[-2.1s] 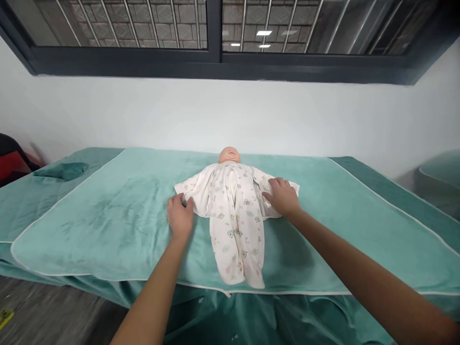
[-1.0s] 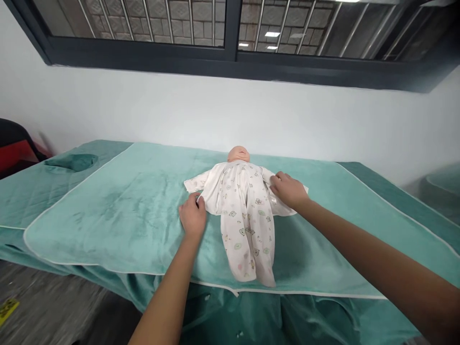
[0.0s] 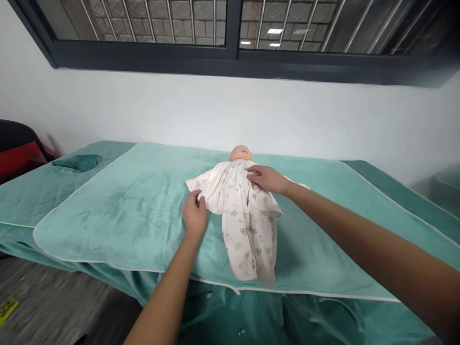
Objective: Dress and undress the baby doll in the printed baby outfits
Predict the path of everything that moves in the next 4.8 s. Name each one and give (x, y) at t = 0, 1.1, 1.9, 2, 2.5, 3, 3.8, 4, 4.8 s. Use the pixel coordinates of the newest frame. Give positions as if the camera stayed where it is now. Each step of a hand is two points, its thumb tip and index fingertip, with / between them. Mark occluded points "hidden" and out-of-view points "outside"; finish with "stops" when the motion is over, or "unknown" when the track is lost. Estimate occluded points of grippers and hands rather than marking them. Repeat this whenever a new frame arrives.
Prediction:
left hand: (201, 198)/(201, 192) (236, 158)/(236, 161) (243, 153)/(242, 155) (244, 153)/(242, 155) (242, 153)/(242, 155) (241, 155)/(239, 153) (242, 157)/(240, 152) (242, 159)/(241, 153) (244, 162)/(244, 165)
right hand: (247, 177)/(245, 173) (248, 156)/(252, 163) (247, 155)/(246, 157) (247, 154)/(246, 156) (244, 156)/(243, 157) (244, 156)/(244, 158) (243, 158)/(246, 157) (245, 157)/(247, 156) (244, 165)/(248, 169)

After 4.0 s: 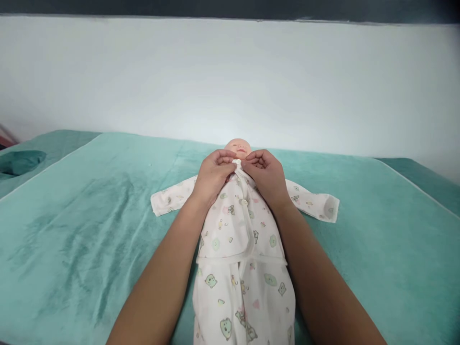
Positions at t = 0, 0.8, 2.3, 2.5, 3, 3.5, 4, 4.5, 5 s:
left hand: (238, 168)/(237, 157) (240, 179)/(240, 183) (247, 179)/(238, 177) (247, 180)/(239, 176) (248, 179)/(238, 175) (241, 184)/(238, 173) (241, 181)/(238, 185) (249, 208)/(243, 206) (242, 203)/(240, 203)
right hand: (242, 165)/(247, 162) (240, 184)/(247, 188) (242, 189)/(244, 180) (240, 193)/(243, 182) (240, 194)/(243, 181) (240, 187)/(241, 179) (239, 190)/(252, 202) (251, 198)/(258, 207) (249, 197)/(255, 203)

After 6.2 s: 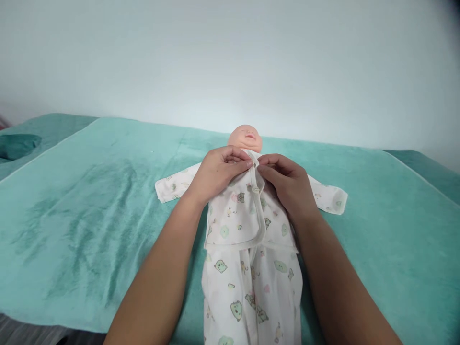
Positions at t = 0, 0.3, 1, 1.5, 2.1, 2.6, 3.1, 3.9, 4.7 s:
left hand: (254, 163)/(252, 165) (255, 164)/(253, 168) (252, 164)/(248, 162) (248, 172)/(250, 161) (250, 168)/(251, 164) (248, 170)/(250, 161) (247, 170)/(252, 163) (250, 173)/(252, 163) (250, 164)/(257, 166)
right hand: (261, 170)/(258, 168) (261, 169)/(259, 168) (259, 178)/(250, 175) (255, 174)/(255, 169) stops

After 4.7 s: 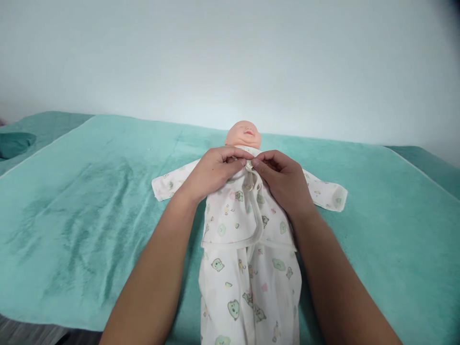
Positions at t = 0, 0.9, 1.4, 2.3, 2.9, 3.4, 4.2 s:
left hand: (247, 161)/(255, 163) (238, 154)/(253, 151) (237, 155)/(251, 150) (242, 154)/(245, 155) (250, 187)/(247, 187) (260, 190)/(256, 186) (259, 186)/(253, 179)
right hand: (254, 164)/(254, 166) (257, 161)/(246, 158) (255, 161)/(244, 154) (274, 152)/(271, 165) (259, 180)/(265, 190) (262, 180)/(261, 180) (257, 187)/(256, 185)

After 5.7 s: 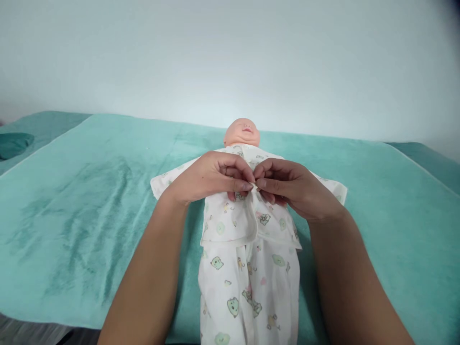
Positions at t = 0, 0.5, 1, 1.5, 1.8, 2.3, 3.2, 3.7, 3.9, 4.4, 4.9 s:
white printed baby shirt: (249, 203) (248, 203) (249, 202) (249, 203) (249, 203) (246, 200) (243, 211) (242, 211) (245, 212) (249, 194) (251, 195)
left hand: (253, 188)/(253, 185) (255, 189)/(251, 178) (253, 189)/(255, 178) (251, 188)/(254, 179) (252, 187)/(254, 177) (205, 231)/(208, 228) (196, 248)/(206, 246) (196, 247)/(205, 256) (192, 248)/(201, 253) (154, 192)/(160, 176) (144, 197)/(148, 176)
right hand: (255, 182)/(256, 182) (254, 183)/(258, 181) (254, 183)/(258, 181) (253, 183)/(258, 181) (254, 181)/(258, 181) (281, 239)/(282, 235) (292, 254)/(287, 252) (269, 275)/(264, 263) (285, 282)/(277, 271) (325, 194)/(322, 186) (340, 195)/(335, 186)

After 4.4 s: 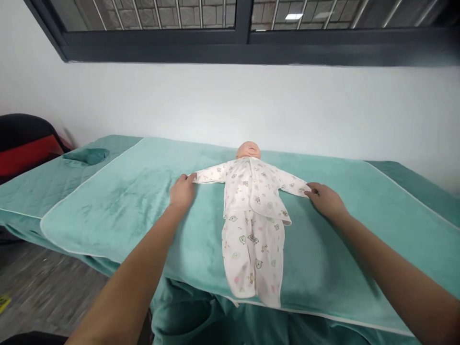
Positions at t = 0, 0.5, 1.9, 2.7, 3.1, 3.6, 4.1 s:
white printed baby pants: (253, 257) (253, 257) (253, 257) (252, 242) (251, 249) stops
left hand: (191, 183)/(194, 174) (185, 186)/(187, 174) (188, 187)/(192, 178) (242, 294)/(234, 264) (224, 295)/(225, 269) (230, 309)/(230, 283) (257, 313)/(268, 310)
right hand: (307, 191)/(307, 187) (316, 190)/(314, 186) (246, 160)/(245, 159) (250, 291)/(247, 287) (258, 311)/(256, 318) (282, 300)/(280, 289) (284, 324)/(277, 323)

